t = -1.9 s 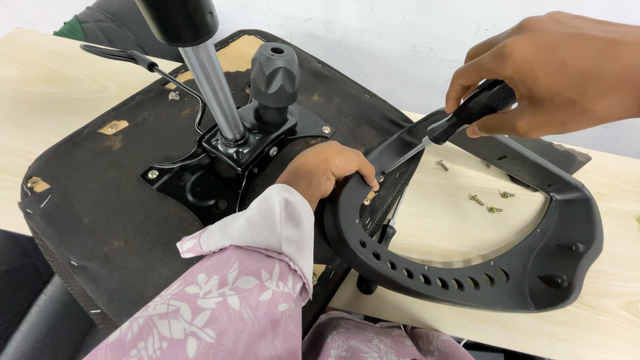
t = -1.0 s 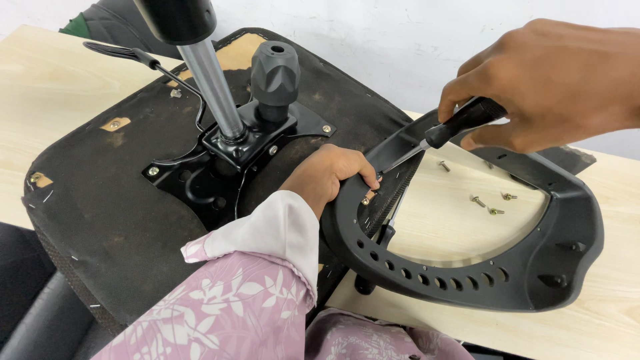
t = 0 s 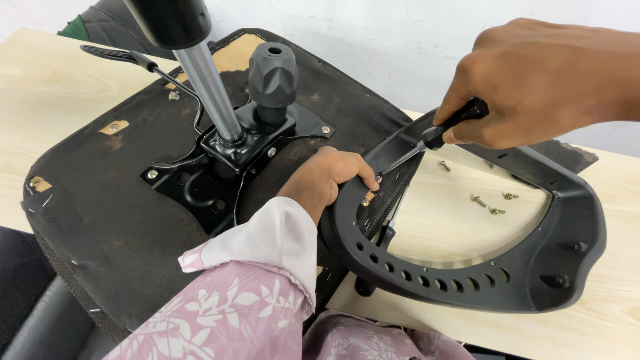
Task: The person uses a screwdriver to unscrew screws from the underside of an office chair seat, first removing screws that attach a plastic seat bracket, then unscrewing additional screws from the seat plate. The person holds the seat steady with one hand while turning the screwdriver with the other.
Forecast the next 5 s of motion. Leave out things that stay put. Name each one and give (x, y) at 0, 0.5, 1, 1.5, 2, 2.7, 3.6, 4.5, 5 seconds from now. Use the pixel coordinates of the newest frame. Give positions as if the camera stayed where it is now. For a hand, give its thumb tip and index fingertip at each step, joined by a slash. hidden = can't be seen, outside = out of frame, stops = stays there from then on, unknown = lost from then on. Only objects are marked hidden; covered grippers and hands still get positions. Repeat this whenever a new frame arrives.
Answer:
black-handled screwdriver: (436, 136) (439, 134) (489, 146) (502, 223) (509, 265) (521, 297) (590, 304) (613, 296) (625, 264)
black plastic loop bracket (armrest): (469, 216) (468, 215) (466, 208) (473, 210) (462, 206) (465, 209) (505, 220) (521, 232) (538, 244)
left hand: (372, 183)/(371, 178) (370, 181)/(364, 175) (374, 179)/(372, 178) (365, 194)/(349, 166) (345, 206)/(326, 214) (362, 184)/(342, 206) (426, 219)/(395, 233) (432, 252)/(416, 276) (436, 268)/(412, 276)
right hand: (461, 133)/(459, 125) (459, 132)/(464, 123) (507, 159)/(510, 159) (492, 241)/(495, 247) (483, 269)/(505, 293) (469, 282)/(477, 308) (513, 276)/(564, 309) (536, 280)/(611, 322) (574, 272)/(604, 278)

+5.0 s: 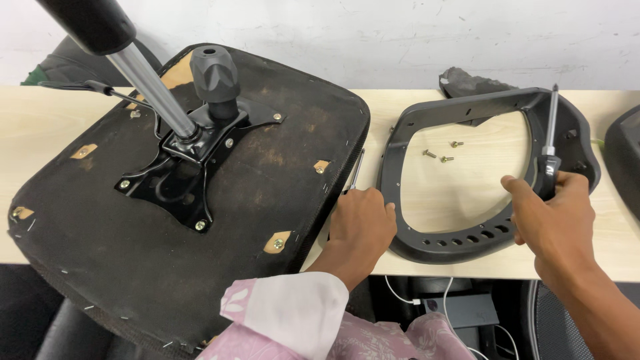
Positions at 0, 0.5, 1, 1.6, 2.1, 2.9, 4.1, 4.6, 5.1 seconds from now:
black-handled screwdriver: (548, 166) (426, 158) (373, 162) (352, 112) (330, 93) (318, 100) (321, 106) (306, 110) (302, 106)
left hand: (392, 208)/(374, 221) (305, 221)/(299, 191) (272, 252)/(261, 227) (314, 186)/(298, 159) (315, 177)/(314, 169) (313, 172)/(316, 167) (311, 172)/(311, 168) (313, 175)/(310, 162) (314, 174)/(311, 161)
right hand: (508, 184)/(538, 185) (422, 200)/(435, 175) (390, 189)/(407, 162) (369, 93)/(376, 62) (330, 58)/(334, 20) (303, 75)/(322, 40) (303, 71)/(335, 48) (285, 88)/(311, 54) (295, 87)/(304, 20)

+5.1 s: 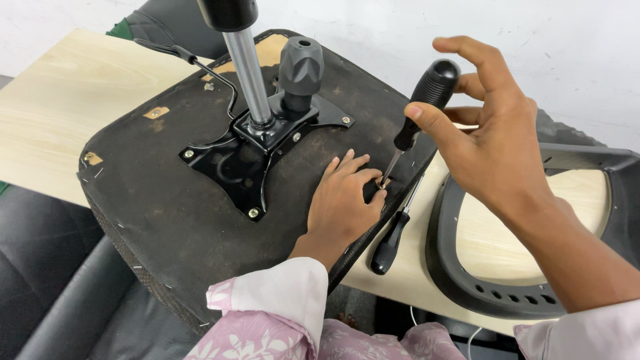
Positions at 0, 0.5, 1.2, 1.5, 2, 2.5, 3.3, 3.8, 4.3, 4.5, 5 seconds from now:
right hand: (412, 111)/(441, 46) (417, 106)/(423, 62) (425, 111)/(428, 62) (427, 109)/(432, 58) (428, 108)/(427, 63) (422, 107)/(420, 62) (415, 113)/(411, 68) (416, 119)/(414, 79) (416, 116)/(413, 73) (421, 114)/(418, 70) (431, 108)/(429, 66)

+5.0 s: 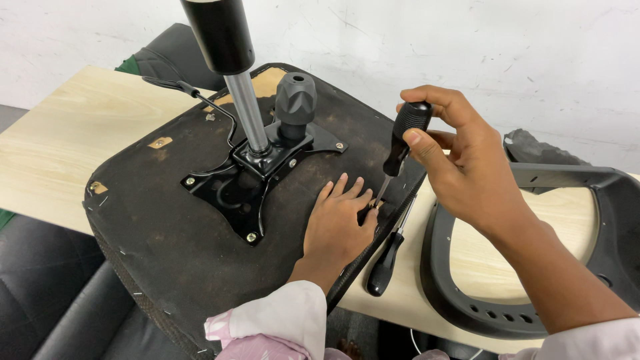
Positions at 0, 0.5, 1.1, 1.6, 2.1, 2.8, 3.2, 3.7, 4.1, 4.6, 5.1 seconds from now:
black-handled screwdriver: (397, 155) (395, 154) (393, 151) (393, 155) (394, 157) (392, 160) (399, 158) (396, 161) (394, 160) (395, 159) (388, 165)
right hand: (407, 135)/(402, 98) (403, 140)/(402, 99) (403, 133)/(399, 94) (402, 135)/(398, 98) (400, 139)/(401, 102) (404, 140)/(402, 100) (404, 140)/(409, 97) (395, 139)/(405, 103) (404, 138)/(404, 102) (410, 140)/(411, 105) (391, 148)/(395, 116)

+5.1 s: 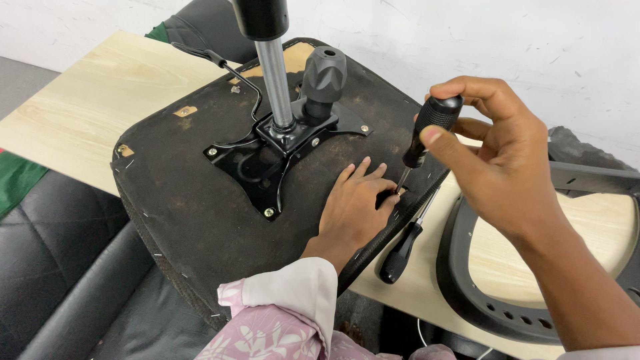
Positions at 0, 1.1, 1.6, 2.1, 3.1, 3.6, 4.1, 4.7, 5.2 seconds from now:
black-handled screwdriver: (420, 147) (428, 143) (426, 144) (429, 142) (418, 142) (432, 139) (436, 141) (436, 142) (428, 140)
right hand: (425, 130)/(433, 94) (435, 125)/(451, 86) (435, 132)/(448, 84) (439, 127)/(454, 82) (436, 127)/(438, 78) (454, 118)/(463, 79) (467, 125)/(474, 80) (459, 129)/(465, 84) (449, 125)/(452, 81)

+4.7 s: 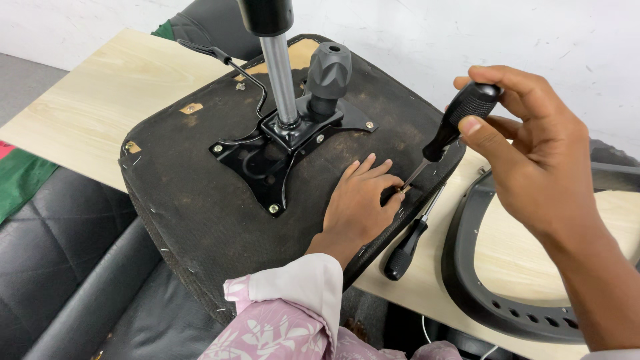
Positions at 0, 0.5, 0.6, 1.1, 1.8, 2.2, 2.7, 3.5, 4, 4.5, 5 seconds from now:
black-handled screwdriver: (443, 139) (435, 137) (435, 138) (426, 132) (424, 131) (426, 133) (441, 138) (431, 135) (436, 139) (435, 139) (438, 134)
left hand: (400, 195)/(400, 186) (399, 195)/(399, 186) (399, 195)/(399, 186) (399, 193)/(398, 185) (399, 194)/(399, 186) (399, 196)/(398, 188) (399, 196)/(399, 189) (403, 200)/(388, 164) stops
right hand: (467, 126)/(474, 80) (457, 121)/(460, 76) (459, 118)/(461, 77) (446, 111)/(446, 68) (441, 106)/(442, 64) (435, 106)/(442, 69) (451, 114)/(465, 75) (454, 122)/(453, 71) (454, 115)/(457, 79) (448, 127)/(460, 87) (448, 114)/(455, 63)

